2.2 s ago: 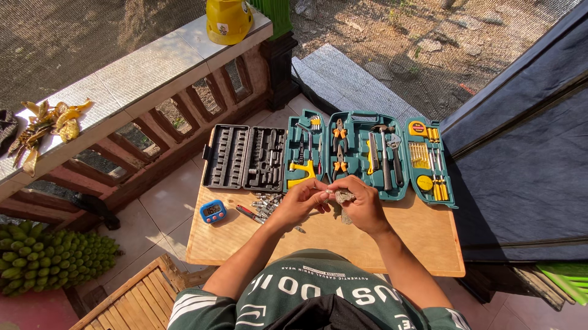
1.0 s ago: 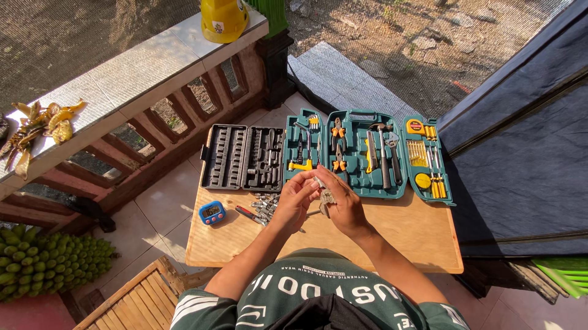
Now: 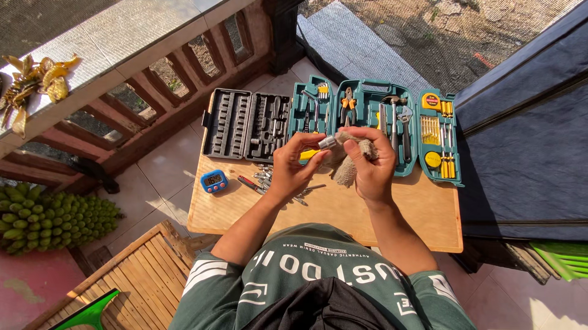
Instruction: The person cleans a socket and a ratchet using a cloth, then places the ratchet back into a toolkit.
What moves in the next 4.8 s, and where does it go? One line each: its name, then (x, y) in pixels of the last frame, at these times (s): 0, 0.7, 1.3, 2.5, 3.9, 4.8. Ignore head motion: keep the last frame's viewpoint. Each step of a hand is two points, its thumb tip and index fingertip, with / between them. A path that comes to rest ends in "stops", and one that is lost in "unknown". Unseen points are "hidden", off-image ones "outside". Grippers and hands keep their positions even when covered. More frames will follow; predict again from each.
grey-brown cleaning cloth: (352, 156) (349, 153) (348, 160) (318, 169) (325, 163) (340, 160)
small chrome socket: (327, 143) (325, 144) (327, 148) (299, 164) hidden (250, 145)
left hand: (326, 152)/(323, 135) (323, 154)/(313, 126) (325, 156)/(316, 126) (308, 171)/(302, 166) (248, 136)/(249, 138) (272, 178)/(275, 174)
right hand: (348, 143)/(351, 134) (348, 145)/(359, 129) (333, 157)/(344, 139) (308, 166)/(309, 156) (315, 158)/(316, 150) (331, 151)/(334, 144)

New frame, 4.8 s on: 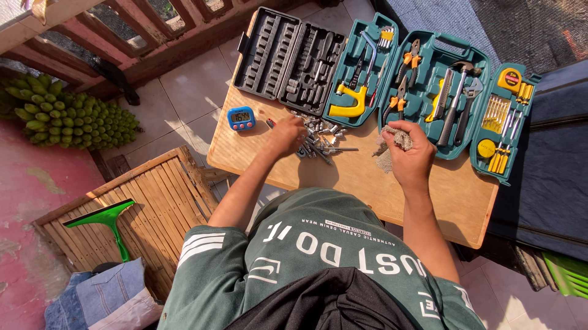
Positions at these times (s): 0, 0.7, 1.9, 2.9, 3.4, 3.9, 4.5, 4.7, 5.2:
grey-brown cleaning cloth: (393, 145) (390, 149) (403, 111) (395, 139) (362, 157) (381, 157) (400, 139) (408, 150) (410, 147)
long chrome ratchet extension bar: hidden hidden (396, 125) (430, 108) (347, 132) (353, 126) (401, 147) (404, 149) (405, 149)
left hand: (301, 140)/(304, 136) (315, 145)/(315, 144) (375, 142)/(382, 144) (364, 133)/(369, 143) (353, 123)/(356, 124) (372, 144)/(375, 137) (382, 164)/(380, 159) (380, 173)/(381, 170) (380, 160)/(378, 170)
right hand: (385, 132)/(392, 125) (380, 137)/(386, 129) (447, 109)/(442, 87) (399, 130)/(400, 118) (355, 159)/(355, 140) (373, 157)/(372, 142) (390, 155)/(435, 123) (427, 140)/(439, 116) (446, 129)/(439, 113)

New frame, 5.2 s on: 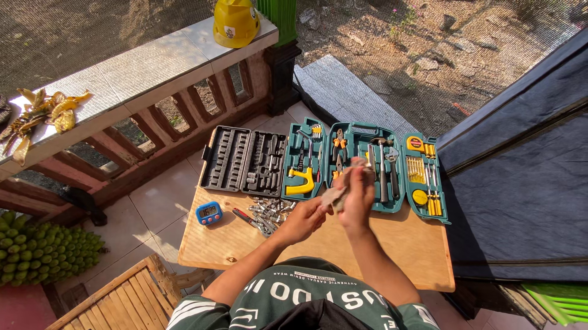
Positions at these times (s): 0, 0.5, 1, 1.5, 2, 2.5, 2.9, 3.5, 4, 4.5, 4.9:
grey-brown cleaning cloth: (342, 190) (329, 187) (311, 204) (325, 216) (323, 212) (333, 173) (341, 166) (333, 167) (341, 155) (324, 169) (321, 174)
long chrome ratchet extension bar: (341, 193) (350, 168) (300, 185) (301, 184) (298, 186) (328, 186) (331, 187) (329, 180) (328, 176) (332, 161) (341, 152)
left hand: (327, 207)/(328, 216) (323, 196)/(322, 214) (307, 180)/(311, 176) (288, 175)/(286, 155) (302, 186)/(307, 177) (326, 195)/(330, 186) (323, 190)/(328, 201) (322, 192)/(322, 192) (321, 188)/(319, 199) (316, 183)/(318, 191) (318, 185)/(323, 195)
right hand: (360, 171)/(353, 162) (327, 182)/(325, 176) (309, 203)/(314, 198) (324, 199)/(314, 197) (315, 206)/(314, 199) (333, 178)/(343, 158) (357, 150)/(349, 145) (345, 149)/(340, 147) (358, 135)/(352, 135) (330, 157)/(326, 153) (329, 160)/(325, 157)

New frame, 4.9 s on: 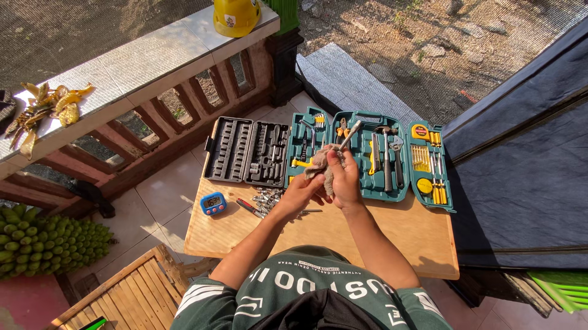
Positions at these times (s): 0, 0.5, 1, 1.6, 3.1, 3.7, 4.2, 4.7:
grey-brown cleaning cloth: (323, 165) (328, 167) (323, 186) (328, 184) (347, 171) (340, 176) (334, 178) (316, 183)
long chrome ratchet extension bar: (344, 143) (329, 141) (304, 165) (308, 165) (338, 178) (339, 171) (354, 153) (303, 165)
left hand: (320, 176)/(326, 187) (307, 161)/(311, 161) (301, 160)/(305, 154) (297, 156)/(301, 154) (332, 187)/(327, 190) (334, 182)/(332, 187) (329, 181)/(324, 196) (303, 158)/(307, 158)
right hand: (332, 151)/(327, 148) (323, 160)/(323, 158) (315, 174)/(314, 174) (327, 168)/(325, 171) (369, 149)/(356, 149) (347, 154)/(340, 146) (340, 165)/(335, 156) (320, 179)/(316, 167)

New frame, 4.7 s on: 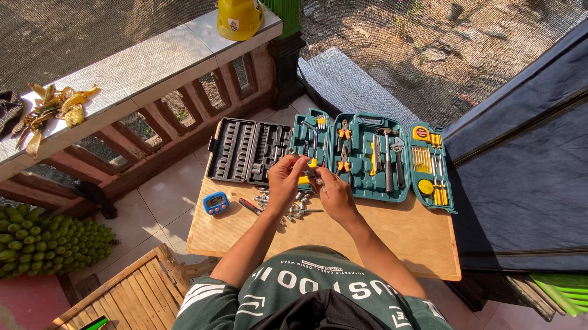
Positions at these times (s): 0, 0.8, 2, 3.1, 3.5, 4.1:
grey-brown cleaning cloth: (317, 183) (333, 187) (348, 179) (356, 181) (370, 168) (361, 171)
long chrome ratchet extension bar: (304, 166) (308, 169) (339, 186) (342, 180) (337, 173) (337, 178)
left hand: (304, 159)/(308, 158) (316, 169)/(318, 165) (333, 199)/(334, 198) (323, 191)/(321, 191) (318, 188)/(315, 187) (322, 192)/(321, 195)
right hand: (321, 179)/(317, 168) (322, 181)/(325, 170) (365, 150)/(354, 152) (353, 150)/(347, 153) (376, 148)/(374, 144) (349, 160)/(356, 152)

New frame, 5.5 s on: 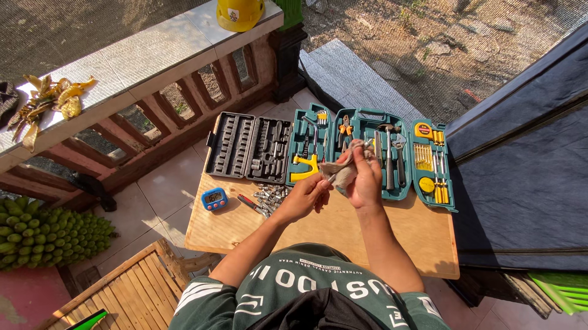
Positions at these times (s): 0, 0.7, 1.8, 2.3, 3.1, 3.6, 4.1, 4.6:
grey-brown cleaning cloth: (343, 170) (360, 158) (359, 160) (331, 173) (334, 187) (350, 175) stops
long chrome ratchet extension bar: (345, 165) (342, 170) (345, 175) (334, 154) (307, 168) (315, 162) stops
left hand: (327, 180)/(330, 190) (323, 180)/(326, 191) (329, 195)/(331, 191) (325, 190)/(317, 167) (289, 157)/(285, 141) (293, 157)/(295, 152) (295, 159)/(296, 157) (297, 160)/(298, 159)
right hand: (359, 147)/(353, 143) (376, 143)/(375, 139) (372, 147)/(373, 137) (329, 164)/(330, 154) (327, 174)/(322, 167) (341, 167)/(347, 158) (347, 166)/(351, 158) (348, 167)/(352, 159)

